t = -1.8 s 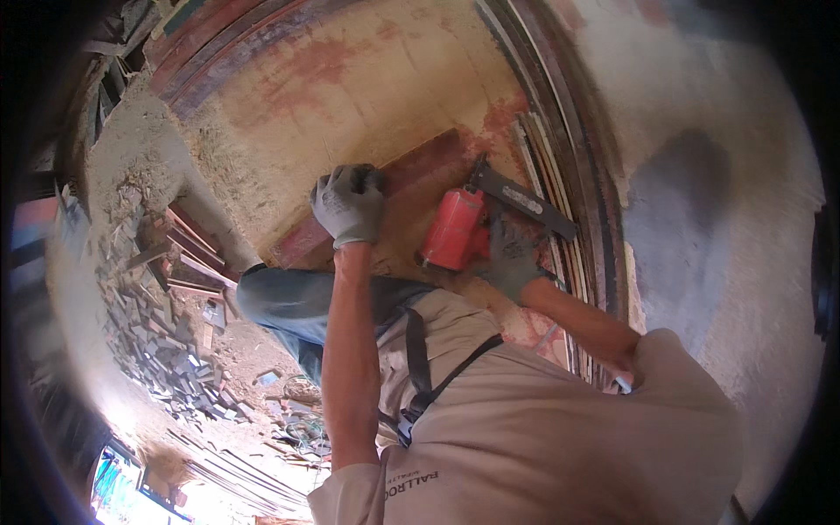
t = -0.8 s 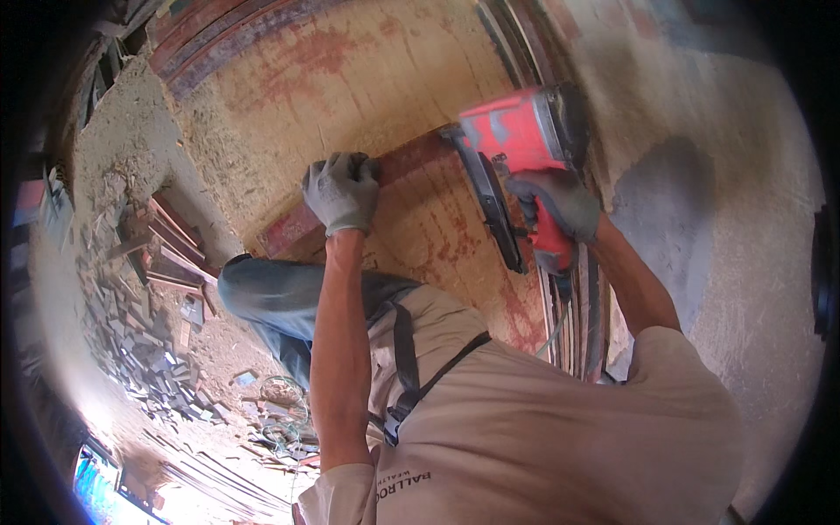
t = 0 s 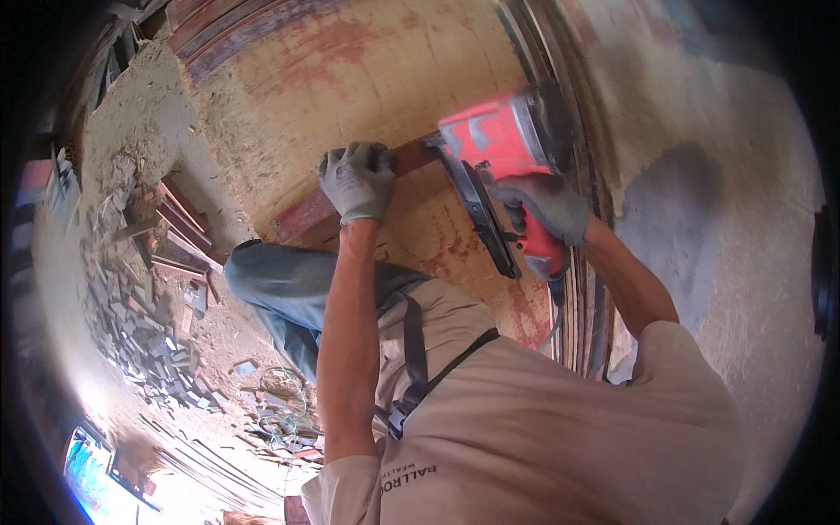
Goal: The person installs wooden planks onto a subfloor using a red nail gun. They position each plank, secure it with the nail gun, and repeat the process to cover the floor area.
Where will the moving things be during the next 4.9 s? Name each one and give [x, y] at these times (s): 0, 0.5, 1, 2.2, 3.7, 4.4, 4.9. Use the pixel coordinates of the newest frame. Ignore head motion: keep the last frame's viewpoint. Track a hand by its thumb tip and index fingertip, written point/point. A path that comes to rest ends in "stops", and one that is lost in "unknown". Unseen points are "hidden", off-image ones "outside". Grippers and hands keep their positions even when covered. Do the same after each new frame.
red nail gun: [509, 164] [517, 172] [520, 194] [474, 212] [465, 177] [470, 160] [474, 162]
joined red wooden planks: [370, 173] [369, 172] [421, 145] [433, 138] [174, 201] stops
dark red wooden plank: hidden hidden hidden hidden hidden [303, 17] [341, 38]
thin brown wooden plank: hidden hidden hidden hidden hidden [299, 5] [334, 25]
left hand: [384, 155]/[381, 154] [277, 203]/[261, 227] [337, 192]/[341, 193] [348, 188]/[354, 189] [222, 224]/[223, 214] [225, 84]/[191, 73] [225, 120]/[218, 105]
right hand: [500, 186]/[509, 202] [506, 190]/[514, 204] [507, 215]/[506, 230] [468, 240]/[464, 228] [475, 197]/[480, 167] [462, 197]/[482, 162] [460, 200]/[490, 168]

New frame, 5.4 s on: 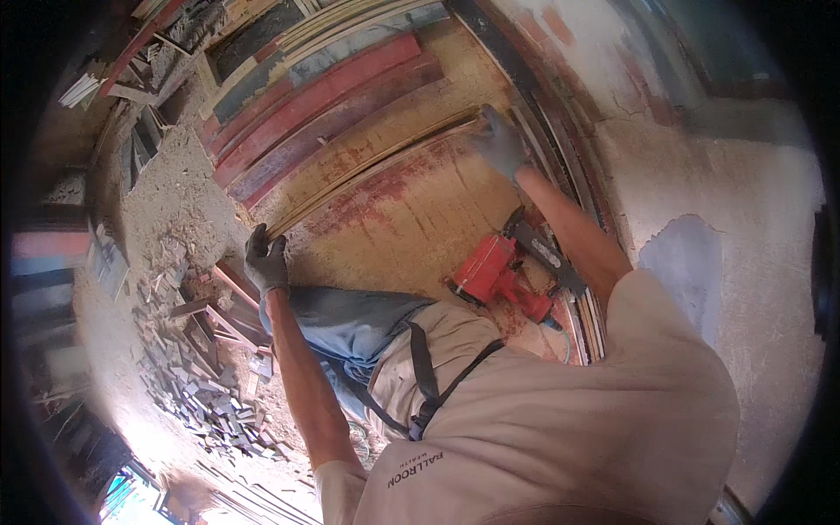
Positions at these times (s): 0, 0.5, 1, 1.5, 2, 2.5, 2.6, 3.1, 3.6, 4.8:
dark red wooden plank: [370, 172] [372, 194] [377, 183] [371, 181] [368, 175] [380, 212] stops
thin brown wooden plank: [365, 160] [364, 169] [365, 165] [360, 167] [364, 164] [376, 199] stops
left hand: [279, 242]/[262, 230] [268, 229]/[256, 226] [265, 230]/[257, 234] [262, 233]/[255, 231] [270, 234]/[261, 233] [275, 269]/[270, 266] [275, 270]/[268, 268] [268, 274]/[270, 283] [267, 277]/[270, 284] [401, 209]/[389, 186]
right hand: [470, 138]/[481, 118] [482, 147]/[480, 140] [495, 130]/[490, 122] [476, 113]/[473, 110] [473, 113]/[472, 107] [484, 151]/[481, 143] [483, 153]/[482, 145] [482, 155]/[482, 148] stops

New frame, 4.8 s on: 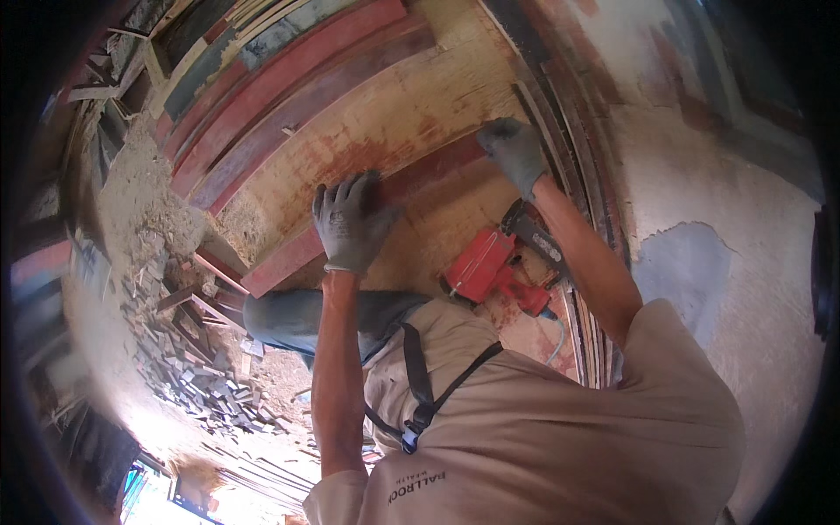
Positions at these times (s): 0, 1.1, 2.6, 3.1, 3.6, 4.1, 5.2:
red nail gun: [499, 266] [509, 257] [539, 177] [512, 181] [499, 189] [485, 199] [515, 214]
dark red wooden plank: [367, 207] [363, 199] [356, 209] [348, 212] [342, 229] [348, 202] [404, 184]
thin brown wooden plank: [361, 193] hidden [350, 195] [342, 199] hidden hidden [395, 172]
left hand: [387, 203]/[372, 177] [380, 182]/[376, 175] [376, 179]/[374, 174] [378, 177]/[375, 170] [381, 179]/[373, 177] [271, 243]/[255, 253] [298, 243]/[301, 232]
right hand: [479, 133]/[481, 132] [508, 275]/[523, 243] [533, 197]/[537, 212] [505, 212]/[514, 226] [491, 230]/[487, 225] [460, 216]/[452, 192] [497, 239]/[496, 217]

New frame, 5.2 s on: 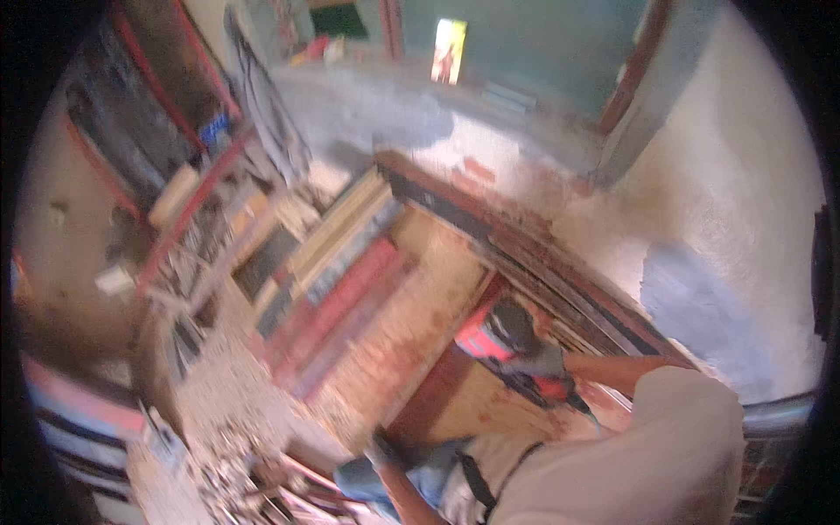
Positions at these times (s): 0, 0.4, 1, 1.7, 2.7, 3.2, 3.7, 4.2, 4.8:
red nail gun: [507, 346] [491, 359] [482, 362] [452, 403] [472, 387] [484, 352] [486, 349] [504, 372] [494, 396]
dark red wooden plank: [444, 367] [435, 371] [435, 372] [426, 382] [430, 375] [432, 372] [436, 367] [395, 399] [270, 439]
thin brown wooden plank: [434, 361] [432, 359] [436, 359] [430, 365] [434, 357] [434, 357] [438, 352] [400, 376] hidden
left hand: [375, 427]/[376, 420] [399, 436]/[383, 430] [406, 437]/[383, 427] [401, 434]/[391, 425] [404, 429]/[396, 426] [410, 435]/[388, 427] [401, 427]/[391, 424] [369, 446]/[374, 442] [311, 454]/[292, 453]
right hand: [502, 368]/[497, 356] [501, 372]/[511, 379] [494, 373]/[503, 380] [471, 415]/[472, 411] [492, 394]/[497, 398] [501, 360]/[510, 366] [500, 354]/[510, 363] [524, 377]/[528, 370] [449, 325]/[446, 304]

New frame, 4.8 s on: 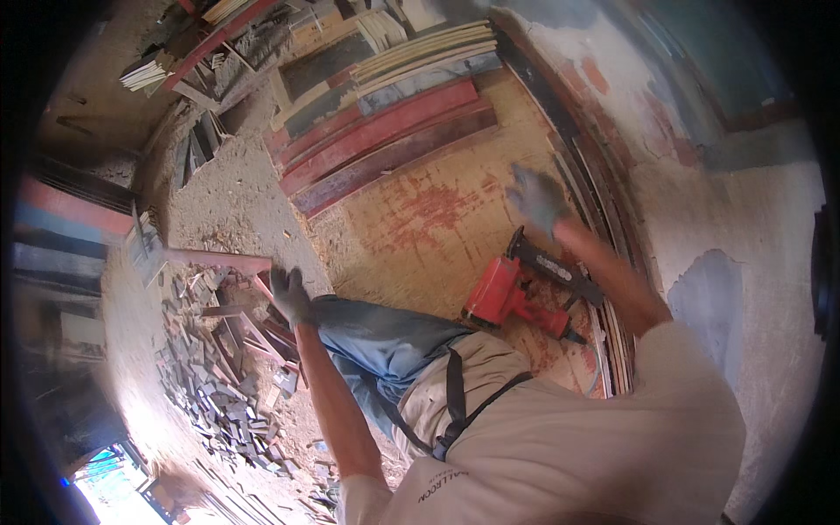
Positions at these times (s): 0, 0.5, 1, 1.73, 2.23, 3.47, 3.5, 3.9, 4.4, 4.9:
thin tan wooden plank: hidden [400, 160] [413, 214] [415, 211] [427, 207] [432, 208] [433, 207] [431, 223] stops
purple-grey wooden plank: hidden [399, 150] [399, 168] [437, 176] [442, 227] [435, 220] [436, 219] [434, 238] [434, 247] [435, 250]
left hand: [294, 270]/[274, 263] [317, 206]/[300, 191] [333, 263]/[322, 251] [325, 262]/[314, 255] [318, 261]/[317, 262] [336, 268]/[329, 263] [336, 268]/[329, 263] [334, 280]/[318, 274] [324, 291]/[327, 292] [329, 289]/[321, 287]
right hand: [510, 194]/[516, 172] [495, 132]/[495, 109] [510, 154]/[503, 125] [587, 126]/[574, 124] [546, 162]/[538, 160] [529, 168]/[527, 167] [530, 168]/[528, 167] [536, 187]/[533, 183] [535, 196]/[534, 189] [535, 196]/[534, 188]

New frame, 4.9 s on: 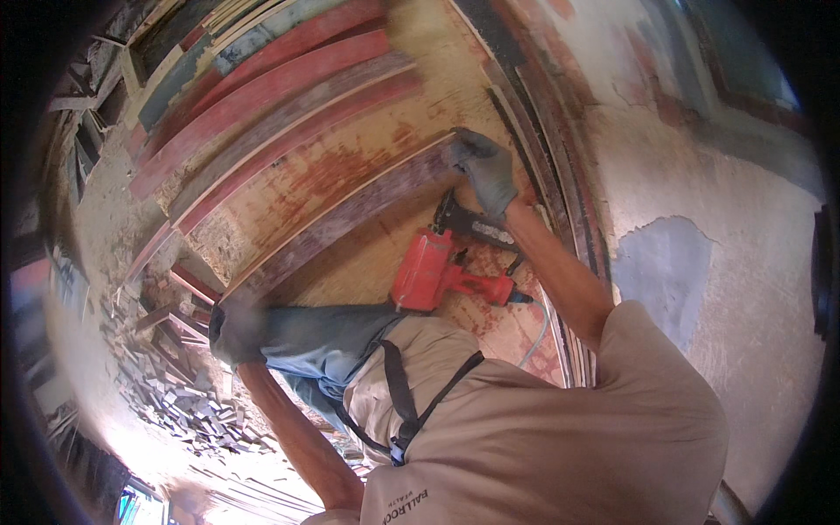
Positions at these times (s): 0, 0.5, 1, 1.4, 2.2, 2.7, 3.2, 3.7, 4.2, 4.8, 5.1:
red nail gun: [445, 269] [445, 269] [445, 269] [445, 269] [445, 269] [445, 267] [546, 224] [533, 173] [523, 179] [487, 195] [462, 199]
left hand: [236, 299]/[228, 297] [231, 297]/[226, 297] [229, 300]/[229, 301] [329, 216]/[314, 198] [344, 204]/[340, 195] [342, 200]/[339, 192] [343, 196]/[339, 189] stops
right hand: [456, 144]/[454, 132] [456, 147]/[456, 134] [458, 144]/[454, 134] [457, 142]/[450, 133] [451, 141]/[451, 137] [457, 283]/[481, 231] [528, 251]/[532, 238] [526, 203]/[532, 208] [518, 211]/[527, 218] [489, 229]/[501, 237] [467, 234]/[477, 242]

